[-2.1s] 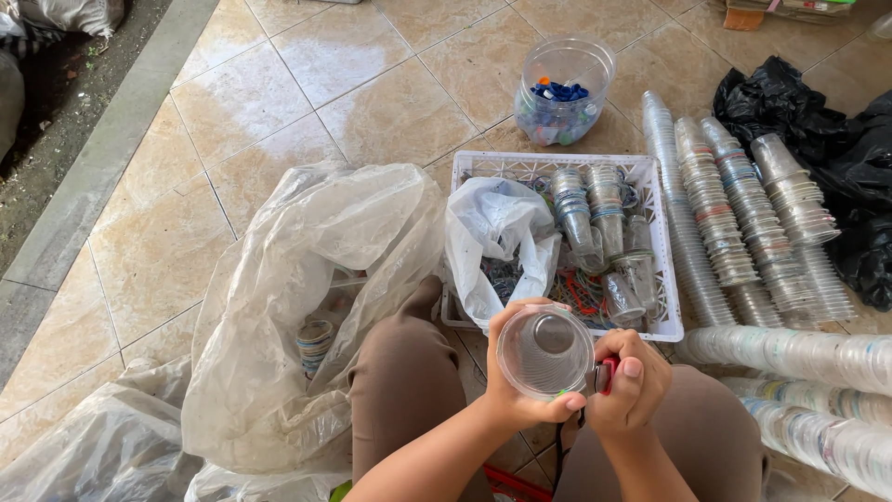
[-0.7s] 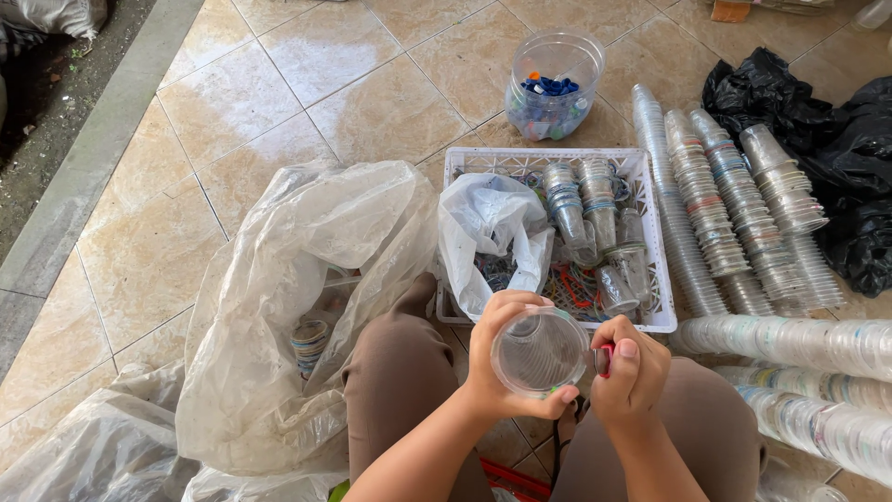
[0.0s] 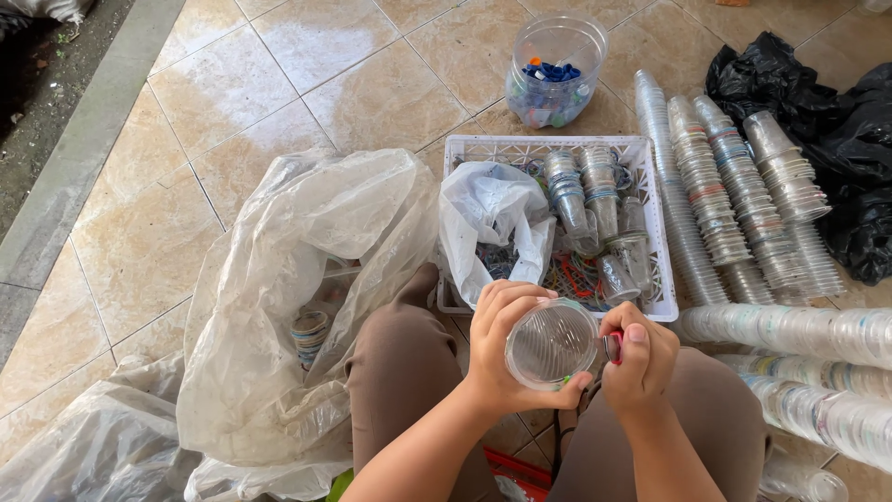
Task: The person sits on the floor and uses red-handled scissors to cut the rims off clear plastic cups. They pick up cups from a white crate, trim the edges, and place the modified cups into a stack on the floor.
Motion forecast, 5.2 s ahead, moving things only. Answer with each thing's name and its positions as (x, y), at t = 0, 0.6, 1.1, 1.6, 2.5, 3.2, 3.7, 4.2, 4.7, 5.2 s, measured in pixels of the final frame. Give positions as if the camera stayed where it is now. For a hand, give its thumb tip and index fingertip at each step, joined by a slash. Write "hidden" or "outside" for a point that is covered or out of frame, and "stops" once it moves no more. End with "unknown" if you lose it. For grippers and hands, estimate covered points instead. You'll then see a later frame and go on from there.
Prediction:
red-handled cutter: (612, 347) (609, 346) (616, 354) (624, 357) (615, 357) (619, 351) (624, 358) (630, 355) (619, 364) (624, 351)
clear plastic cup with green speck: (553, 346) (551, 341) (559, 344) (547, 346) (548, 346) (555, 347) (563, 359) (580, 377) (564, 376) (570, 352)
left hand: (587, 371)/(547, 302) (585, 377)/(549, 295) (584, 390)/(561, 302) (570, 387)/(556, 304) (578, 388)/(548, 304) (585, 386)/(557, 303) (586, 400)/(570, 317) (592, 426)/(597, 343) (562, 428)/(564, 317) (594, 404)/(569, 290)
right hand: (631, 329)/(602, 345) (626, 330)/(596, 344) (632, 338)/(602, 344) (647, 343)/(610, 348) (631, 338)/(610, 352) (636, 333)/(613, 347) (640, 339)/(616, 350) (651, 339)/(619, 351) (633, 349)/(608, 360) (651, 328)/(615, 351)

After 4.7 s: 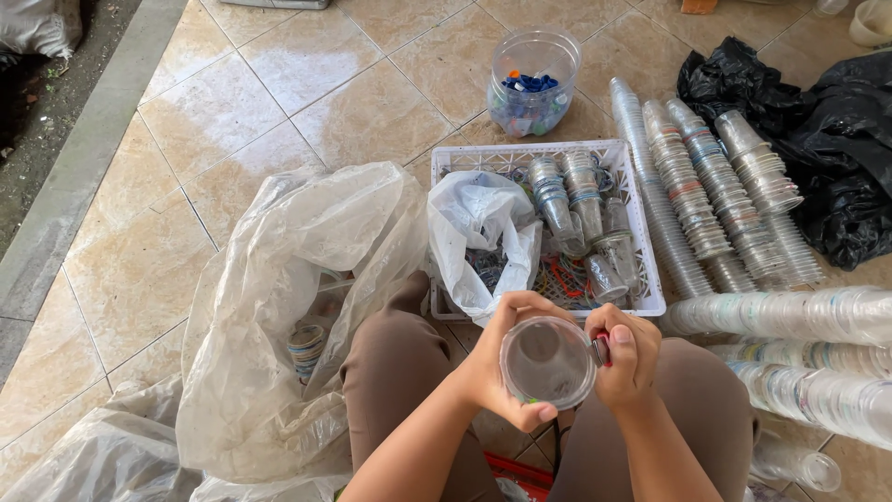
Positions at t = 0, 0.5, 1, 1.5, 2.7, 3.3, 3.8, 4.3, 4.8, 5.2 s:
red-handled cutter: (601, 350) (605, 338) (633, 325) (625, 323) (618, 314) (558, 355) outside outside outside (680, 311)
clear plastic cup with green speck: (548, 363) (553, 340) (543, 328) (535, 334) (541, 327) (495, 283) outside outside hidden hidden
left hand: (548, 412)/(545, 307) (579, 388)/(548, 282) (574, 362)/(545, 271) (557, 379)/(550, 285) (559, 366)/(523, 246) (498, 301)/(438, 240) (508, 331)/(489, 258) (511, 314)/(520, 275) (537, 333)/(544, 306) (543, 354)/(526, 314)
right hand: (612, 334)/(591, 348) (627, 313)/(597, 339) (592, 320)/(587, 308) (582, 321)/(575, 322) (569, 311)/(571, 294) (560, 277)/(523, 285) outside outside outside (656, 283)/(653, 284)

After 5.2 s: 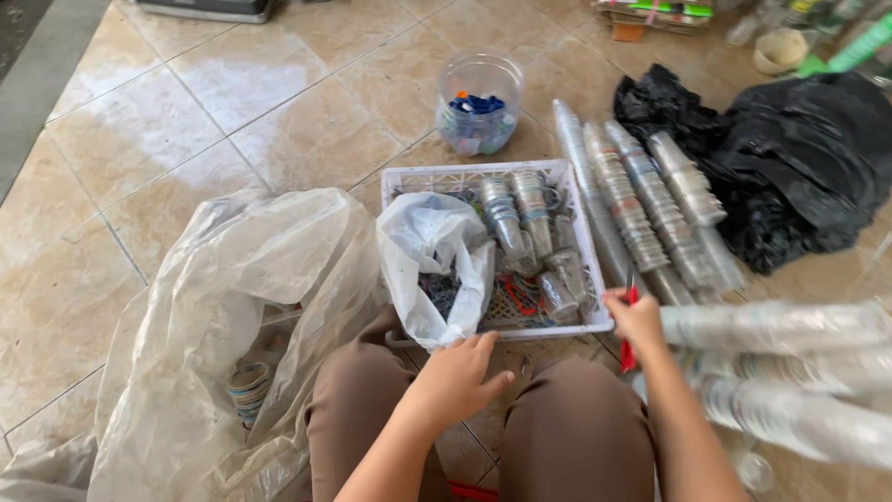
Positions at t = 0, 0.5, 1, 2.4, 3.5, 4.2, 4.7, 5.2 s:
red-handled cutter: (629, 323) (578, 344) (594, 314) (537, 346) (539, 327) (577, 336) stops
clear plastic cup: (557, 296) (555, 294) (540, 288) (488, 316) (486, 299) (510, 320) (521, 330) (525, 327)
left hand: (507, 375)/(489, 335) (478, 348)/(468, 319) (485, 331)/(473, 301) (509, 335)/(462, 282) (502, 314)/(463, 265) (526, 347)/(496, 274) (540, 369)/(521, 301) (538, 357)/(524, 298)
right hand: (606, 298)/(603, 299) (577, 313)/(575, 301) (575, 299)/(579, 293) (527, 348)/(539, 339) (532, 327)/(541, 333) (536, 347)/(538, 320) (543, 346)/(540, 348) (546, 330)/(542, 342)

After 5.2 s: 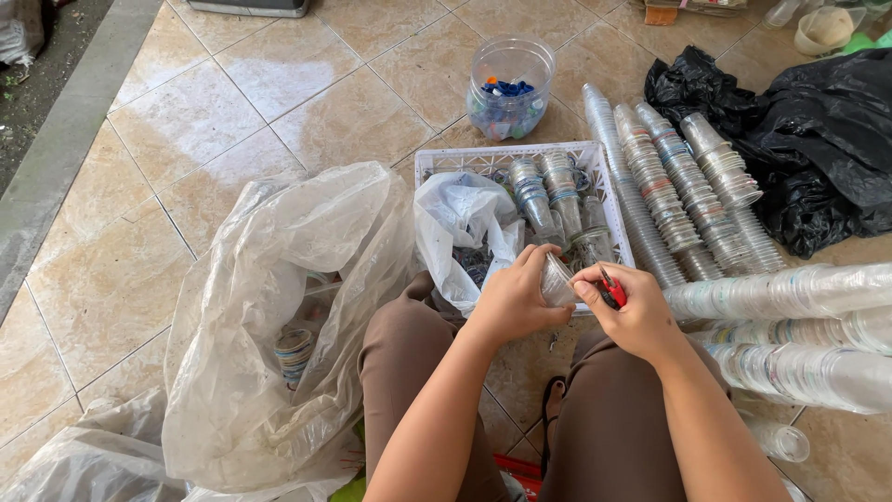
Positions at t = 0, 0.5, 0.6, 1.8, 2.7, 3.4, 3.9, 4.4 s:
red-handled cutter: (610, 290) (608, 286) (609, 282) (610, 281) (604, 271) (709, 278) (688, 271) (634, 312)
clear plastic cup: (556, 282) (558, 274) (557, 269) (563, 280) (544, 310) (592, 382) (524, 236) (500, 226)
clear plastic cup: hidden hidden hidden hidden hidden (644, 242) (609, 238) (674, 259)
left hand: (568, 313)/(555, 256) (569, 301)/(553, 247) (565, 293)/(541, 229) (570, 306)/(572, 262) (574, 264)/(559, 268) (548, 418)/(534, 424) (503, 252)/(502, 262) (469, 203)/(477, 205)
right hand: (579, 282)/(574, 295) (583, 274)/(579, 283) (585, 267)/(584, 276) (586, 269)/(583, 277) (575, 271)/(569, 279) (694, 243)/(686, 244) (657, 241)/(656, 238) (648, 248)/(646, 251)

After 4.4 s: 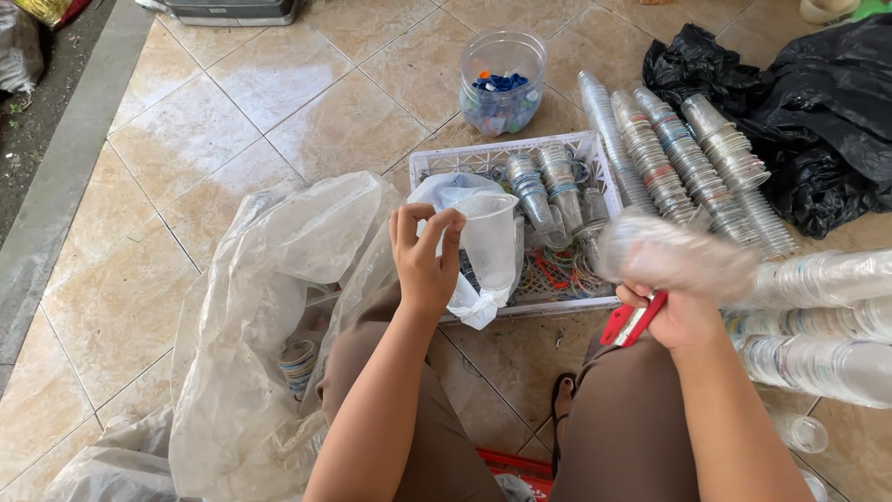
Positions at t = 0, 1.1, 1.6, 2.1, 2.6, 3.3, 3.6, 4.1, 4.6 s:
red-handled cutter: (637, 315) (629, 274) (630, 279) (645, 280) (659, 275) (646, 280) (667, 283) (660, 269) (630, 273)
clear plastic cup: (488, 237) (559, 247) (559, 252) (567, 215) (600, 237) (574, 248) (605, 249) (597, 244) (569, 247)
left hand: (455, 216)/(462, 218) (538, 258)/(550, 270) (525, 241)/(525, 226) (535, 244)/(542, 239) (551, 260)/(559, 265) (545, 256)/(542, 246) (376, 217)/(398, 213) (241, 318)/(249, 302) (180, 352)/(183, 331)
right hand: (649, 247)/(647, 251) (596, 257)/(590, 247) (590, 265)/(597, 260) (610, 253)/(605, 242) (633, 248)/(633, 227) (611, 256)/(613, 252) (645, 258)/(651, 252) (636, 244)/(640, 241) (604, 250)/(609, 246)

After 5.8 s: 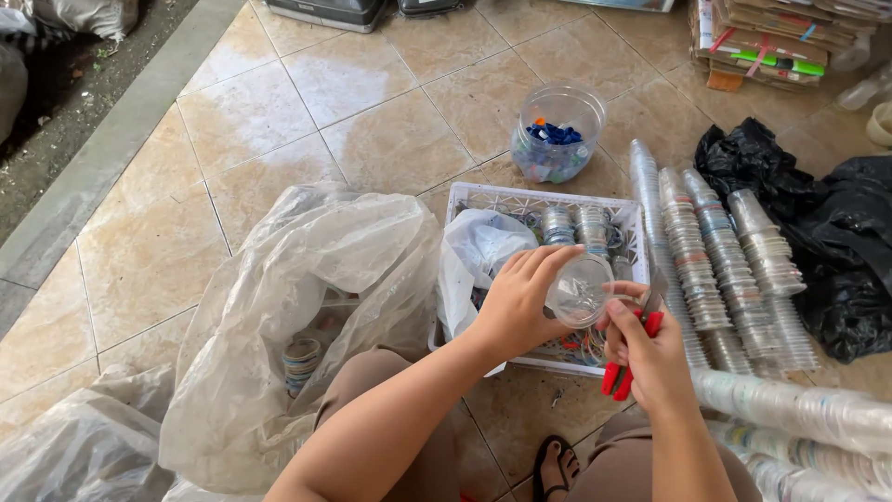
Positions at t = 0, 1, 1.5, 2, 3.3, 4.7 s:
clear plastic cup: (578, 290) (574, 308) (575, 330) (573, 335) (569, 325) (577, 304)
left hand: (588, 317)/(581, 244) (591, 356)/(559, 265) (589, 373)/(588, 285) (587, 376)/(587, 290) (578, 366)/(574, 267) (589, 352)/(575, 264)
right hand: (614, 300)/(605, 285) (614, 349)/(638, 320) (622, 358)/(626, 333) (618, 357)/(621, 329) (616, 351)/(613, 335) (613, 345)/(618, 321)

